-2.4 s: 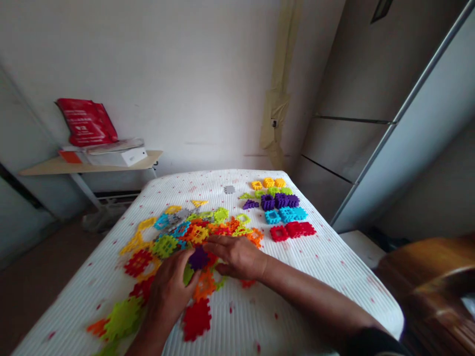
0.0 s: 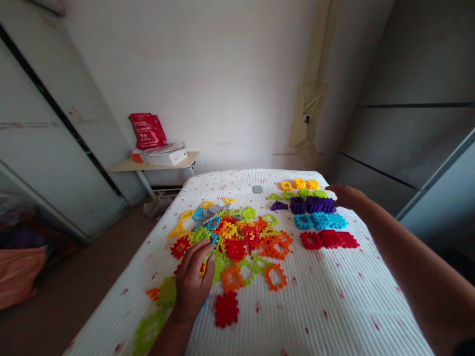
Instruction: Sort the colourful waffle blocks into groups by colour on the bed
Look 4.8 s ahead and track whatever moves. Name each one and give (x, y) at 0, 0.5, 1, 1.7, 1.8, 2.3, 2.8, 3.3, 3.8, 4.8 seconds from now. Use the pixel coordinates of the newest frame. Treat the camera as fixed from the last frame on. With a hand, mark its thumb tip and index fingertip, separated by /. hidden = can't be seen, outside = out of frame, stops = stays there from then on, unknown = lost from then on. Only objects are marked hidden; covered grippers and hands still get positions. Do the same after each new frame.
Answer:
left hand: (208, 258)/(212, 248) (167, 281)/(161, 258) (199, 299)/(191, 259) (204, 260)/(199, 241) (198, 259)/(195, 243) (166, 254)/(168, 248) (176, 253)/(175, 247) (178, 252)/(177, 247) (179, 251)/(177, 247) (172, 257)/(175, 249)
right hand: (334, 199)/(324, 189) (284, 285)/(275, 250) (257, 275)/(258, 239) (249, 256)/(248, 231) (259, 245)/(255, 233) (272, 240)/(266, 240) (262, 248)/(259, 241) (260, 254)/(256, 249) (263, 252)/(257, 250) (270, 244)/(266, 243)

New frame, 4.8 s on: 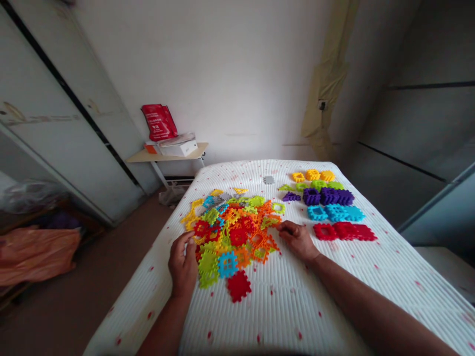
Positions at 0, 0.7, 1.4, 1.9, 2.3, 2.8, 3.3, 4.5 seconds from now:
red square waffle block: (238, 234) (238, 234) (244, 227) (247, 223) (259, 225) (265, 241) (339, 227) (344, 229)
left hand: (191, 241)/(192, 233) (186, 242)/(190, 235) (240, 221)/(246, 216) (246, 215)/(247, 216) (254, 224)/(251, 227) (264, 237)/(262, 242) (209, 229)/(206, 225) (237, 245)/(239, 241)
right hand: (283, 233)/(278, 233) (282, 234)/(276, 234) (283, 235)/(277, 235) (283, 236)/(276, 234) (274, 237)/(271, 218) (268, 248)/(262, 231) (329, 234)/(324, 226) (285, 248)/(283, 251)

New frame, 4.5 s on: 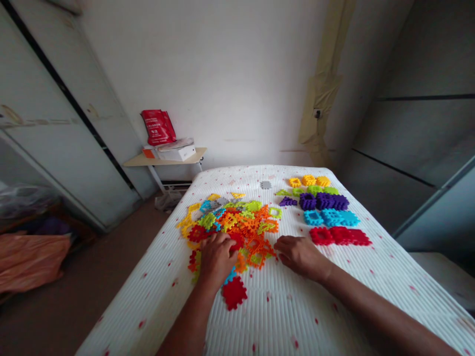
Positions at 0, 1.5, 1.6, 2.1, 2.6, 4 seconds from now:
red patterned waffle block: (236, 239) (232, 231) (229, 232) (238, 236) (245, 238) (350, 235)
left hand: (235, 251)/(236, 246) (224, 238)/(225, 235) (221, 237)/(222, 234) (230, 237)/(231, 238) (234, 245)/(234, 242) (198, 233)/(199, 230)
right hand: (282, 254)/(280, 256) (273, 255)/(272, 258) (273, 254)/(272, 258) (247, 249)/(243, 226) (251, 247)/(244, 227) (352, 234)/(337, 219)

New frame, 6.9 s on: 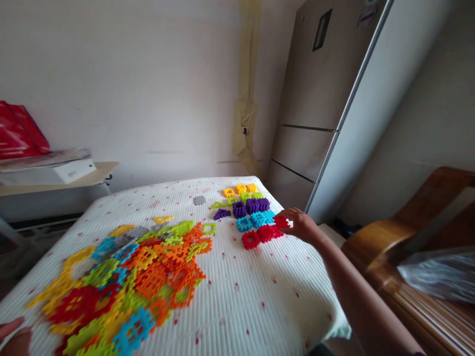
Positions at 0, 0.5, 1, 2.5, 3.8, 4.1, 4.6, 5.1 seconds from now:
solid red square waffle block: (281, 222) (281, 228) (281, 229) (277, 231) stops
red triangular waffle block: hidden hidden hidden (151, 241) (199, 269) (225, 247) (230, 250) (227, 251)
right hand: (281, 229)/(276, 219) (281, 233)/(275, 226) (279, 234)/(273, 228) (201, 282)/(207, 285) (200, 274)/(195, 258) (230, 249)/(225, 243) (231, 251)/(231, 246) (230, 246)/(224, 246)

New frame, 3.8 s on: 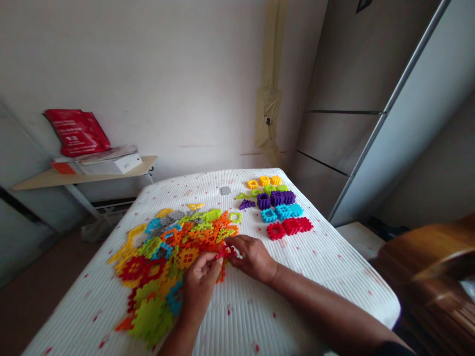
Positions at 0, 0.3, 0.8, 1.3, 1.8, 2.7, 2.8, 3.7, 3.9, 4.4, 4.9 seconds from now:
red triangular waffle block: (229, 252) (251, 235) (255, 239) (253, 239) (257, 237) stops
red four-hole waffle block: (134, 269) (134, 269) (134, 269) (134, 269) (132, 270) (208, 273) (215, 279) (298, 222) (296, 223) (295, 224) hidden
left hand: (222, 258)/(219, 259) (212, 255)/(212, 255) (206, 257)/(207, 255) (113, 276)/(115, 274) (129, 278)/(125, 275) (192, 277)/(199, 275) (198, 278)/(207, 277) (208, 276)/(213, 272) (207, 276)/(212, 273) (204, 276)/(210, 273) (143, 269)/(142, 272)
right hand: (230, 256)/(225, 242) (256, 237)/(251, 231) (256, 240)/(257, 235) (256, 234)/(250, 234) (226, 275)/(232, 279) (220, 290)/(213, 262) (221, 301)/(211, 269) (301, 228)/(293, 218) (298, 229)/(290, 220) (298, 230)/(289, 224) (288, 235)/(282, 229)

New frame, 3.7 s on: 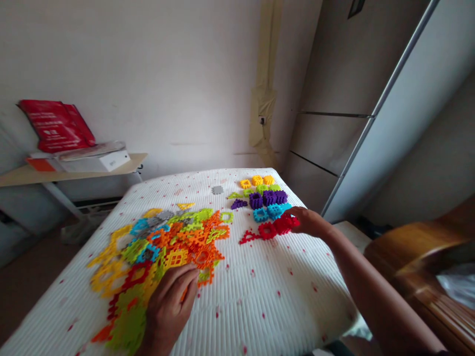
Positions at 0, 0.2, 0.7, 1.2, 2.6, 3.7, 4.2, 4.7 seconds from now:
red square frame waffle block: (138, 275) (138, 275) (138, 275) (136, 276) (210, 267) (271, 228) (270, 230) hidden
left hand: (195, 278)/(201, 274) (194, 278)/(200, 275) (191, 279)/(198, 275) (126, 273)/(125, 275) (200, 257)/(211, 254) (200, 258)/(209, 251) (202, 259)/(210, 252) (179, 262)/(184, 255)
right hand: (292, 228)/(284, 218) (289, 229)/(281, 219) (289, 230)/(280, 224) (279, 235)/(273, 229) (228, 273)/(214, 254) (273, 234)/(265, 225) (272, 234)/(264, 228) unknown

